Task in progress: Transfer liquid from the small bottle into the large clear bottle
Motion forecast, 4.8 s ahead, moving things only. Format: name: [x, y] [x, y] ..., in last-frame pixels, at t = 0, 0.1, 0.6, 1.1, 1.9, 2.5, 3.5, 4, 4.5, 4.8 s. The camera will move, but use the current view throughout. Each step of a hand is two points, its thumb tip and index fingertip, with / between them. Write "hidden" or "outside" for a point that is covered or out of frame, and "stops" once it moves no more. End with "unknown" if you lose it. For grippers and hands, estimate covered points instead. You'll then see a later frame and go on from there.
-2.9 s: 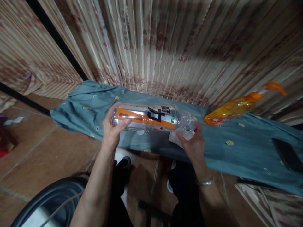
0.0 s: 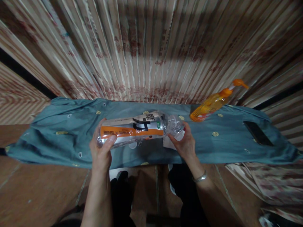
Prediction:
large clear bottle with orange label: [134, 128] [134, 128] [132, 130] [132, 130] [129, 129] stops
left hand: [112, 134]/[107, 122] [112, 134]/[106, 121] [110, 135]/[104, 123] [111, 134]/[108, 124] [110, 135]/[106, 126] [110, 137]/[104, 126] [108, 137]/[101, 124] [108, 137]/[100, 123] unknown

